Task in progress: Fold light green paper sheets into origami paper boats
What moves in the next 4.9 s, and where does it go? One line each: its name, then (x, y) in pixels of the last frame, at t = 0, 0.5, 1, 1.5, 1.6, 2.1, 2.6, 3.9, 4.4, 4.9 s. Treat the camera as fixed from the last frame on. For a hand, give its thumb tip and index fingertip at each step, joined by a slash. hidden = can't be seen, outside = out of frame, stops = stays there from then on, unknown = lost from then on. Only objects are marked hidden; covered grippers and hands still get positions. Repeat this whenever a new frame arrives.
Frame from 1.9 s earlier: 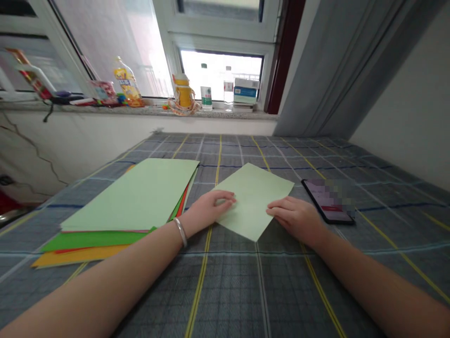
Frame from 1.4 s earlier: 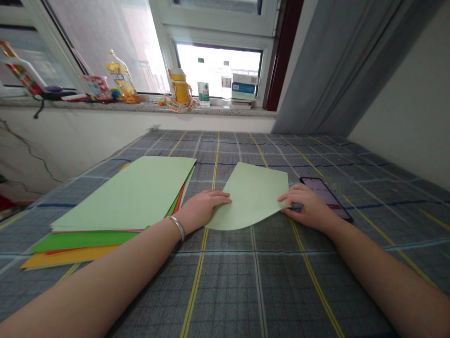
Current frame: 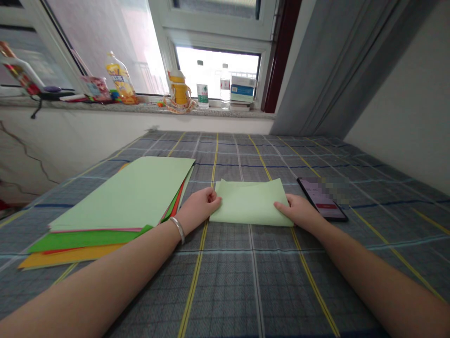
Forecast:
light green paper sheet: (251, 202) (248, 202) (249, 199) (248, 212) (248, 213) (251, 212) stops
left hand: (221, 200)/(212, 205) (220, 202)/(215, 201) (221, 197)/(214, 200) (220, 199)/(219, 197) (219, 197)/(218, 191) (219, 197)/(220, 188) (220, 193)/(219, 189) (219, 192)/(220, 187) (220, 193)/(220, 189) (218, 198)/(221, 195)
right hand: (275, 203)/(275, 204) (272, 200)/(273, 195) (274, 198)/(272, 196) (274, 213)/(267, 209) (274, 215)/(267, 210) (274, 198)/(275, 195) (278, 195)/(279, 184) (279, 193)/(279, 187) (278, 195)/(276, 189) (274, 198)/(272, 194)

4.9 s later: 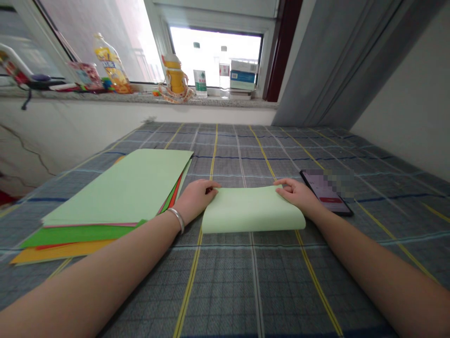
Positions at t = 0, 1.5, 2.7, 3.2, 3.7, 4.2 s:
left hand: (217, 192)/(220, 189) (239, 213)/(233, 199) (239, 216)/(245, 202) (245, 224)/(246, 197) (249, 231)/(250, 202) (252, 235)/(253, 205)

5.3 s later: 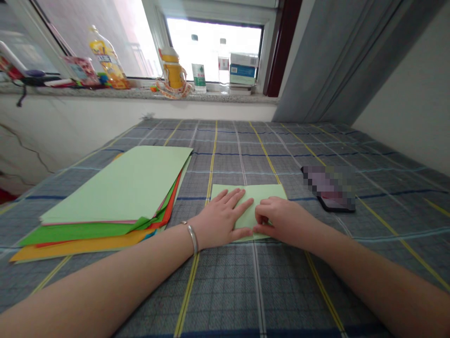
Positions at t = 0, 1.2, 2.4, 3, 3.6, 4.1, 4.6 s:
light green paper sheet: (251, 210) (251, 212) (250, 213) (251, 213) (249, 213) (250, 210) (253, 197)
left hand: (254, 234)/(252, 201) (247, 245)/(251, 201) (230, 249)/(237, 200) (220, 251)/(229, 197) (206, 245)/(222, 196) (209, 236)/(225, 190) (236, 231)/(246, 204)
right hand: (255, 229)/(263, 227) (262, 241)/(272, 229) (279, 240)/(286, 227) (287, 240)/(294, 226) (297, 240)/(303, 225) (284, 220)/(296, 218) (280, 193)/(288, 198)

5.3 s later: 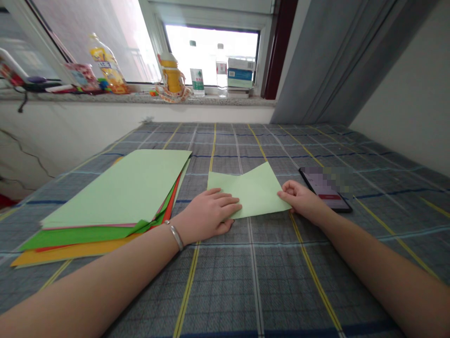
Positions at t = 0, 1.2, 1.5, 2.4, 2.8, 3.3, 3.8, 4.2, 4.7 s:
light green paper sheet: (250, 194) (242, 191) (242, 190) (240, 187) (239, 189) (237, 188) (238, 190) (245, 190) (258, 188)
left hand: (232, 219)/(243, 209) (241, 216)/(241, 215) (241, 214)/(239, 213) (234, 204)/(233, 204) (230, 207)/(232, 205) (244, 212)/(237, 211) (243, 211)/(237, 211) (240, 211)/(233, 211) (230, 206)/(224, 207)
right hand: (276, 193)/(283, 195) (252, 215)/(254, 216) (257, 210)/(257, 213) (286, 199)/(284, 201) (266, 210)/(265, 208) (253, 211)/(258, 213) (254, 211)/(258, 212) (267, 206)/(269, 209) (282, 201)/(282, 205)

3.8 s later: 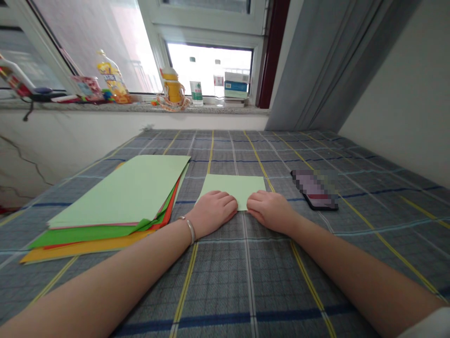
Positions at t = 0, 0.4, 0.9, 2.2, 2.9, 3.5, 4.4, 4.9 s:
light green paper sheet: (234, 191) (240, 191) (252, 189) (252, 191) (254, 189) (253, 182) (247, 191) (245, 203)
left hand: (238, 211)/(233, 211) (235, 210)/(230, 211) (227, 206)/(221, 207) (222, 200)/(219, 202) (224, 202)/(224, 196) (219, 195)/(222, 188) (223, 192)/(220, 179) (233, 198)/(236, 210)
right hand: (249, 210)/(253, 212) (260, 206)/(262, 209) (274, 201)/(274, 205) (272, 198)/(275, 189) (281, 187)/(282, 172) (280, 184)/(284, 173) (272, 194)/(265, 191) (259, 204)/(258, 205)

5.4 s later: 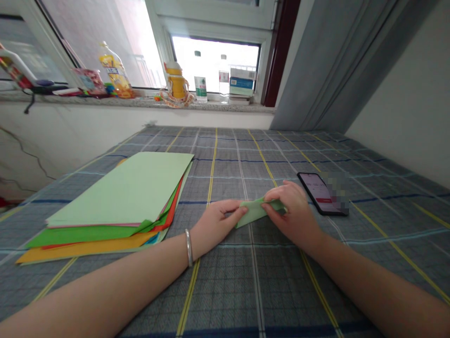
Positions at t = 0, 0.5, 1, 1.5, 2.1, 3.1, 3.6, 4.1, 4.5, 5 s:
left hand: (247, 210)/(252, 213) (239, 199)/(237, 215) (230, 191)/(235, 198) (236, 194)/(242, 194) (239, 198)/(246, 197) (229, 194)/(231, 185) (230, 194)/(232, 190) (234, 196)/(232, 188) (234, 200)/(231, 188) (233, 196)/(233, 194)
right hand: (265, 205)/(267, 204) (267, 205)/(267, 195) (268, 199)/(275, 202) (268, 195)/(275, 203) (269, 196)/(275, 199) (269, 194)/(274, 184) (273, 192)/(273, 185) (273, 193)/(274, 191) stops

